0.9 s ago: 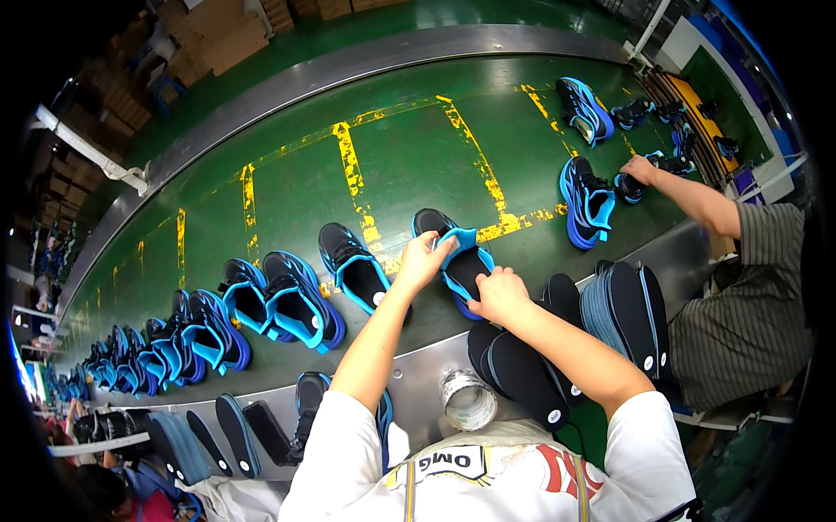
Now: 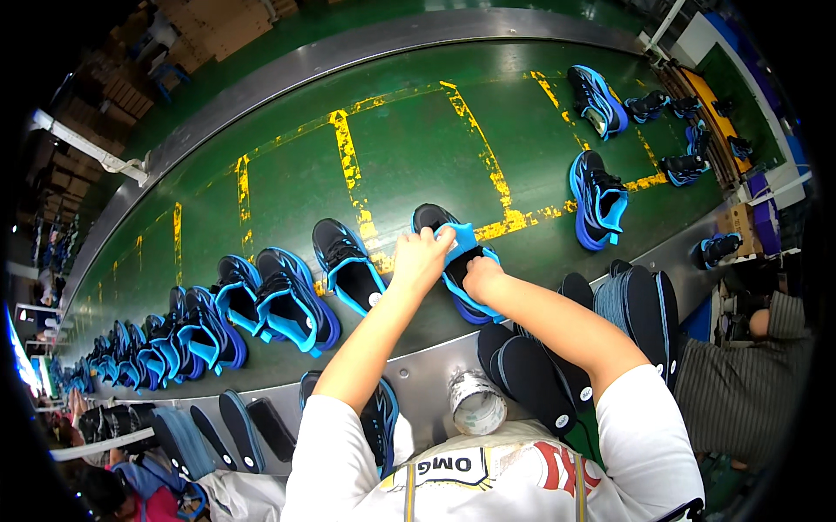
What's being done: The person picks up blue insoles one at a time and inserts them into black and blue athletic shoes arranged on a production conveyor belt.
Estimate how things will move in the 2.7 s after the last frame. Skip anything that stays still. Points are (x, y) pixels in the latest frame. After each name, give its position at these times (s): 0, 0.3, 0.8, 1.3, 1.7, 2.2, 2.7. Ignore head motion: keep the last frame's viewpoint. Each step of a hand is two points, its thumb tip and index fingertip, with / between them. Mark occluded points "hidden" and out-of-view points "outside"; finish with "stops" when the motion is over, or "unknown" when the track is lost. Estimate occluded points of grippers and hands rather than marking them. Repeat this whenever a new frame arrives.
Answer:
black and blue athletic shoe: (453, 258) (455, 262) (454, 265) (421, 256) stops
black and blue athletic shoe: (596, 200) (596, 200) (596, 200) (596, 200) (596, 200) (583, 195) (510, 233)
black and blue athletic shoe: hidden hidden (634, 191) (634, 191) (634, 191) (620, 180) (545, 198)
left hand: (439, 246)/(439, 233) (453, 253)/(444, 242) (447, 266)/(439, 258) (406, 254)/(400, 252) (418, 265)/(415, 278) (510, 402)/(500, 397) (538, 391)/(542, 383)
right hand: (476, 290)/(476, 285) (470, 305)/(484, 303) (491, 334)/(491, 320) (459, 321)/(456, 304) (612, 212)/(617, 191) (617, 212)/(620, 206) (560, 257)/(563, 225)

